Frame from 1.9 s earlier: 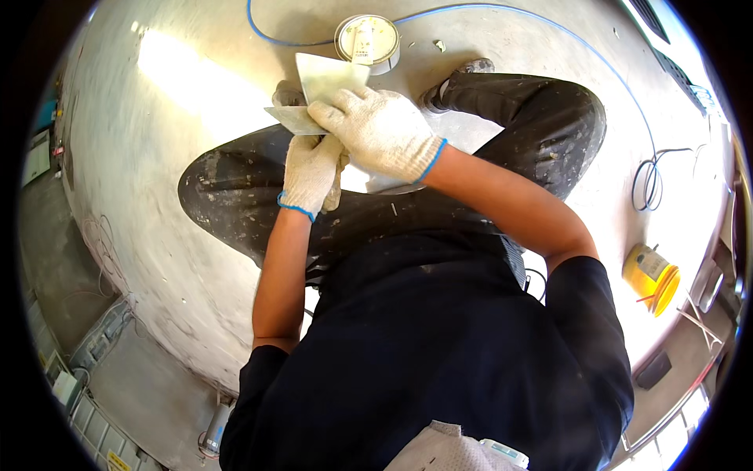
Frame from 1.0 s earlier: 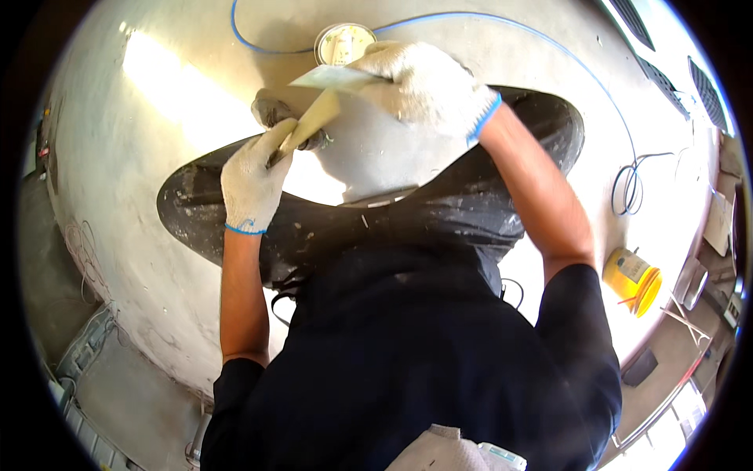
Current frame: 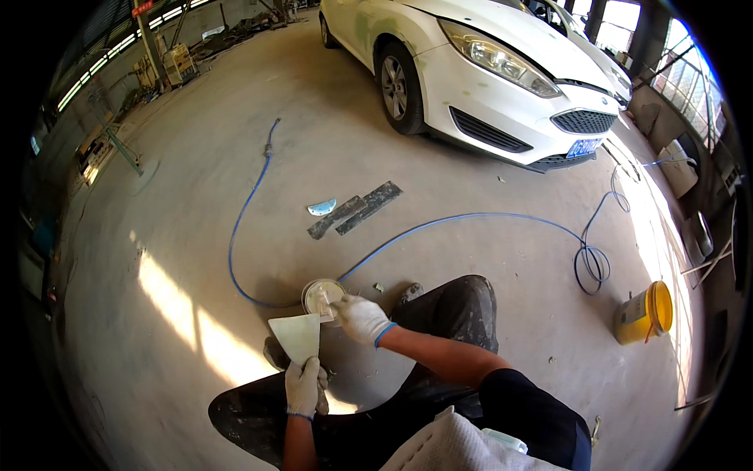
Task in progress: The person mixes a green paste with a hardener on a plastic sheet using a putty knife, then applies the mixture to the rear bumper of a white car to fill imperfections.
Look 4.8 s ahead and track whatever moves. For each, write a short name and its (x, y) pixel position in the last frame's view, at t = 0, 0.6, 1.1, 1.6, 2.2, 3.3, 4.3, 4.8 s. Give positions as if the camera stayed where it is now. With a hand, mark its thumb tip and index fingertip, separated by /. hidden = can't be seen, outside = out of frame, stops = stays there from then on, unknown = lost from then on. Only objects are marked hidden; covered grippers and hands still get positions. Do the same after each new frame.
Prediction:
triangular putty knife with handle: (298, 339) (325, 350) (338, 342) (284, 336) (306, 321) (336, 319) (298, 328) (286, 330)
flat rectangular filler spreader: (334, 306) (313, 313) (332, 306) (335, 292) (335, 283) (344, 297) (468, 297) (528, 292)
left hand: (314, 359)/(317, 361) (334, 373)/(335, 374) (326, 355)/(348, 363) (285, 358)/(305, 348) (312, 345)/(322, 340) (325, 348)/(322, 333) (316, 356)/(319, 356) (304, 352)/(270, 333)
right hand: (342, 317)/(335, 305) (326, 323)/(319, 317) (340, 316)/(338, 318) (340, 296)/(341, 298) (345, 292)/(340, 282) (355, 289)/(354, 291) (345, 315)/(341, 311) (527, 300)/(532, 297)

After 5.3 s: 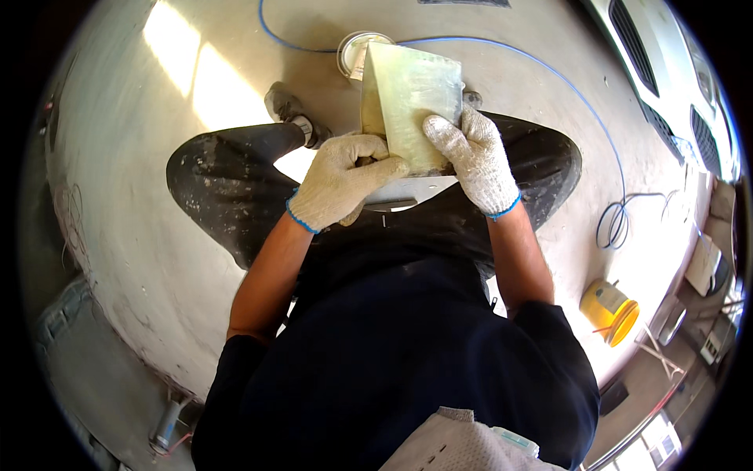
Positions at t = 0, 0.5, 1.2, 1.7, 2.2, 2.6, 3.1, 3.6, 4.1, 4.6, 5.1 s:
triangular putty knife with handle: (371, 112) (277, 46) (336, 93) (347, 114) (347, 104) (353, 93) (355, 89) (361, 85) (345, 107) (395, 109) (379, 110)
flat rectangular filler spreader: (415, 106) (431, 133) (407, 72) (405, 87) (410, 106) (419, 94) (427, 87) (427, 92) (477, 76) (466, 124) (423, 165)
left hand: (399, 166)/(392, 170) (286, 86)/(236, 49) (322, 121)/(333, 141) (340, 144)/(342, 138) (337, 127)/(336, 114) (345, 121)/(338, 110) (344, 120)/(343, 117) (352, 112)/(348, 96) (323, 112)/(341, 118) (367, 104)/(349, 142) (362, 108)/(381, 153)
right hand: (428, 122)/(414, 107) (444, 135)/(435, 118) (449, 120)/(426, 75) (416, 106)/(417, 69) (406, 119)/(403, 87) (411, 111)/(409, 77) (427, 110)/(424, 72) (429, 108)/(426, 72) (503, 92)/(468, 105) (446, 115)/(419, 136) (420, 141)/(407, 125)

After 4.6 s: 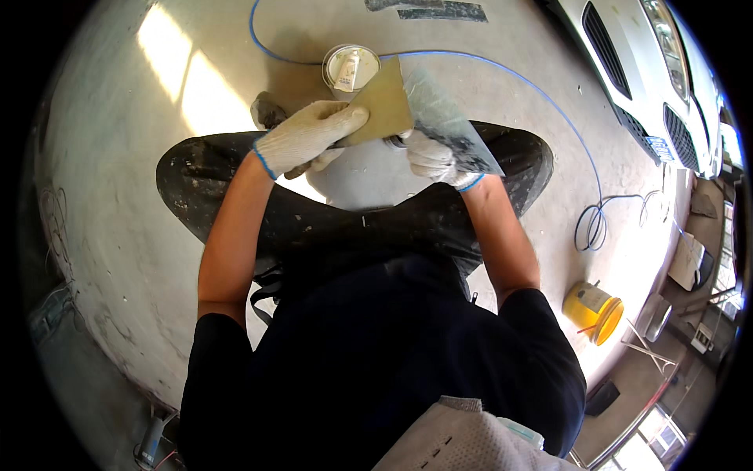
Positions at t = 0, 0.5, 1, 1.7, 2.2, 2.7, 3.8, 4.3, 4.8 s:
triangular putty knife with handle: (381, 108) (367, 110) (360, 110) (368, 96) (345, 72) (355, 94) (357, 121) (363, 145) (384, 139)
flat rectangular filler spreader: (445, 120) (406, 159) (433, 173) (419, 92) (409, 106) (412, 121) (404, 151) (423, 124) (422, 143)
left hand: (356, 104)/(338, 137) (351, 108)/(367, 149) (343, 118)/(345, 142) (351, 113)/(349, 139) (352, 96)/(341, 112) (352, 125)/(344, 114) (359, 145)/(339, 139) (356, 159)/(351, 164) (374, 154)/(363, 158)
right hand: (426, 113)/(403, 132) (403, 137)/(391, 124) (422, 154)/(399, 165) (430, 90)/(424, 72) (406, 107)/(408, 90) (411, 108)/(407, 92) (404, 131)/(402, 128) (439, 106)/(428, 88) (406, 107)/(387, 119)

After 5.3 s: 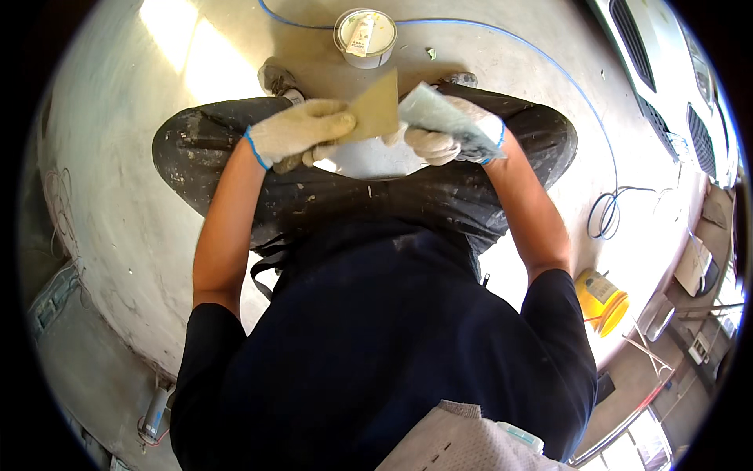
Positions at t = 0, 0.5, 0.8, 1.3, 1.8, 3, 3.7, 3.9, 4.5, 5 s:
triangular putty knife with handle: (373, 112) (333, 50) (360, 75) (339, 80) (343, 94) (353, 82) (278, 57) (351, 75) hidden hidden
flat rectangular filler spreader: (447, 121) (420, 84) (377, 50) (406, 79) (432, 97) (433, 49) (423, 102) (397, 124) (348, 28) hidden
small white hardener tube: (361, 34) (361, 34) (361, 34) (361, 34) (361, 34) (361, 34) (361, 34) (361, 34) (361, 34) (364, 52)
left hand: (345, 110)/(352, 125) (335, 93)/(338, 84) (354, 105)/(356, 85) (326, 113)/(332, 101) (326, 122)/(324, 97) (338, 128)/(342, 114) (293, 95)/(315, 96) (346, 108)/(365, 117) unknown
right hand: (419, 116)/(391, 140) (428, 59)/(421, 62) (391, 61)/(390, 33) (403, 57)/(394, 48) (414, 69)/(409, 61) (428, 28)/(428, 22) (428, 80)/(416, 72) (388, 84)/(377, 75) (354, 18)/(355, 19) (356, 37)/(374, 38)

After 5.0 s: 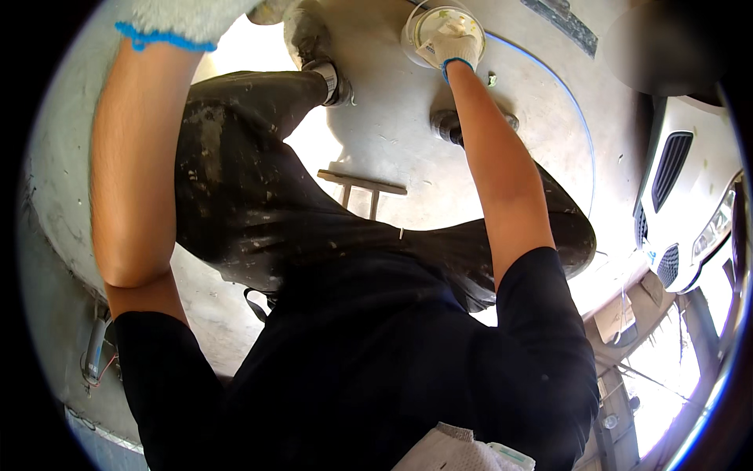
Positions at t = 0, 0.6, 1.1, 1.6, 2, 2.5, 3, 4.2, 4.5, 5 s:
flat rectangular filler spreader: hidden hidden hidden hidden hidden (515, 67) (461, 46) (489, 41) (453, 30) (445, 31)
small white hardener tube: (431, 49) (370, 72) stops
round metal can lid: (449, 31) (449, 31) (453, 41) (448, 67) (449, 98) (449, 115) stops
right hand: (434, 31)/(449, 38) (413, 55)/(415, 51) (476, 25)/(483, 27) (475, 84)/(482, 87) (465, 106)/(465, 104) (539, 73)/(521, 52) (468, 45)/(470, 46) (501, 54)/(501, 37) (455, 34)/(455, 28) (454, 39)/(449, 26)

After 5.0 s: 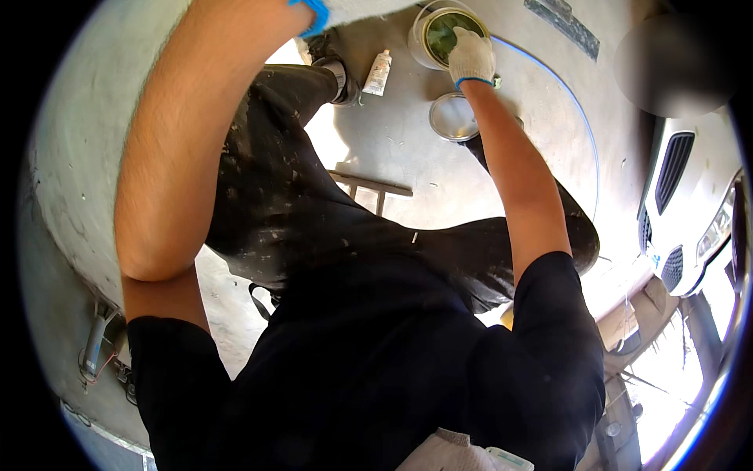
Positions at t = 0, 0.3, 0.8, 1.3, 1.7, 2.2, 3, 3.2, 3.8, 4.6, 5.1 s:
triangular putty knife with handle: hidden hidden hidden hidden hidden hidden (615, 27) outside (637, 9) outside hidden
flat rectangular filler spreader: (453, 35) (465, 40) (461, 49) (452, 42) (446, 35) (466, 39) (679, 138) (707, 95) hidden hidden (690, 71)
right hand: (461, 43)/(456, 30) (478, 50)/(468, 34) (468, 53)/(460, 46) (463, 46)/(457, 29) (456, 26)/(450, 26) (479, 43)/(479, 38) (643, 181)/(685, 165) (666, 179)/(710, 155) (704, 182)/(735, 171) (686, 149)/(720, 123) (656, 123)/(687, 95)

